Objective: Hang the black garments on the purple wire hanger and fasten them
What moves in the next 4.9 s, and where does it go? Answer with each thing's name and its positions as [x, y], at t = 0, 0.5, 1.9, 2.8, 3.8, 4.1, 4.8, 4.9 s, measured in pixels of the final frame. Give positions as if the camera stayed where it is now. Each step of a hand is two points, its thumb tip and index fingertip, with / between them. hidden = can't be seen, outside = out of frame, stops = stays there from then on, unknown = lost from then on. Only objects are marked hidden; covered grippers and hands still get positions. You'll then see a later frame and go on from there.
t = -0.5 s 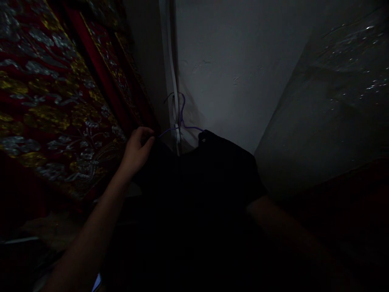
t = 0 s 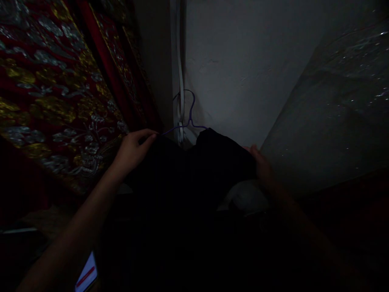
black garment: [181, 199] [194, 203] [180, 199] [178, 195] [177, 198] [178, 201] [170, 213] [171, 217]
purple wire hanger: [190, 130] [204, 117] [181, 132] stops
left hand: [157, 136]/[161, 136] [161, 131]/[168, 127] [173, 199]/[175, 188] [179, 213]/[166, 199] [176, 185]/[177, 177] [180, 144]/[182, 146] unknown
right hand: [247, 144]/[234, 151] [268, 181]/[252, 175] [240, 142]/[233, 142] [182, 209]/[184, 218] [185, 146]/[183, 153] [183, 146]/[185, 153] [180, 194]/[180, 203] [185, 193]/[184, 201]

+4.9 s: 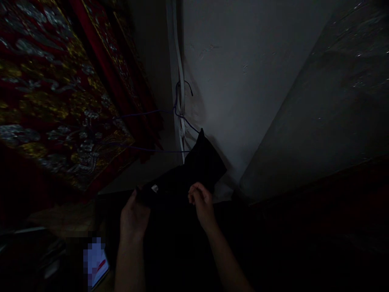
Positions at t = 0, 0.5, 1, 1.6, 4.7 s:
black garment: [176, 211] [184, 236] [191, 219] [171, 209] [165, 201]
purple wire hanger: [173, 126] [173, 126] [173, 126] [173, 126] [202, 126]
left hand: [139, 187]/[145, 188] [175, 193]/[182, 189] [167, 208]/[169, 207] [151, 162]/[141, 168] [147, 157]/[156, 155]
right hand: [189, 188]/[188, 195] [183, 203]/[174, 203] [214, 155]/[205, 145] [209, 144]/[216, 152] [210, 160]/[221, 133]

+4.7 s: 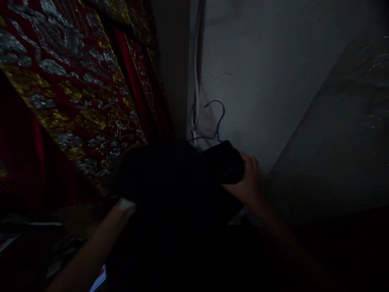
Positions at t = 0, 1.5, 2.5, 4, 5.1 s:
black garment: [173, 211] [192, 204] [192, 199] [183, 215] [210, 246]
purple wire hanger: [214, 140] [200, 141] stops
left hand: [161, 166]/[168, 164] [190, 222]/[193, 215] [196, 219]/[199, 222] [147, 191]/[149, 194] [198, 224]/[196, 229]
right hand: [220, 175]/[233, 149] [195, 211]/[195, 220] [200, 205]/[200, 213] [203, 201]/[203, 210] [224, 176]/[216, 171]

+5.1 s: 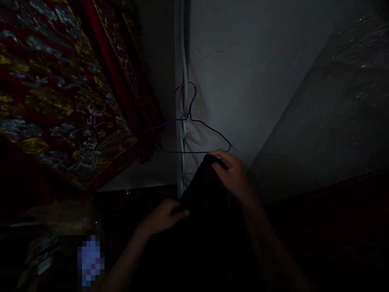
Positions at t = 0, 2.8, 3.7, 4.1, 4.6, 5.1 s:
black garment: [201, 231] [200, 194] [182, 220] [168, 238] [175, 202] [186, 193]
purple wire hanger: [187, 130] [193, 124] [155, 142] [145, 202] [159, 138] [184, 126]
left hand: [189, 211]/[188, 216] [158, 132]/[159, 136] [142, 136]/[162, 130] [151, 204]/[159, 209] [137, 153]/[132, 129] [177, 190]/[179, 185]
right hand: [213, 164]/[206, 160] [255, 140]/[243, 148] unknown

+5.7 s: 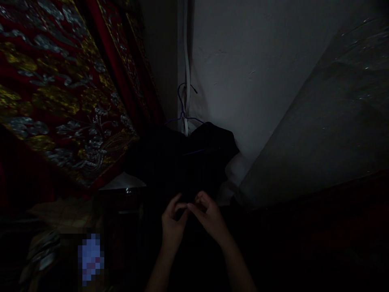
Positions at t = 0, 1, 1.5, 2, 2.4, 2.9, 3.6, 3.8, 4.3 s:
black garment: [184, 187] [180, 188] [184, 197] [173, 198] [183, 202] [184, 228] [185, 219] [180, 217] [179, 215]
left hand: [190, 207]/[182, 194] [187, 206]/[186, 202] [182, 151]/[185, 142] [125, 141]/[129, 141] [151, 180]/[151, 182] [184, 186]/[186, 186] [172, 230]/[175, 219] [154, 220]/[154, 202] [143, 169]/[146, 163]
right hand: [188, 204]/[193, 205] [197, 141]/[195, 147] [191, 141]/[190, 149] [184, 174]/[186, 180] [202, 184]/[202, 194] [182, 200]/[182, 185] [201, 144]/[197, 141] [201, 146]/[200, 149] [210, 145]/[219, 155]

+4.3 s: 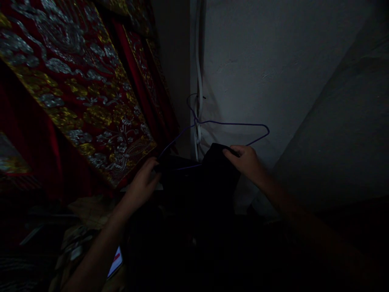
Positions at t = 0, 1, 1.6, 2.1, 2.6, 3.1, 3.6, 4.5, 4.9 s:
black garment: [194, 219] [201, 201] [201, 202] [202, 197] [190, 233] [198, 231] [196, 191] [185, 194] [204, 196]
purple wire hanger: [199, 134] [199, 130] [198, 126] [196, 125] [167, 145] [196, 179] [217, 118] [206, 133] [206, 133]
left hand: [160, 173]/[162, 168] [161, 142]/[163, 138] [163, 141]/[168, 133] [157, 144]/[159, 139] [173, 144]/[174, 149] [201, 170]/[203, 187] unknown
right hand: [223, 151]/[233, 161] [246, 135]/[245, 141] unknown

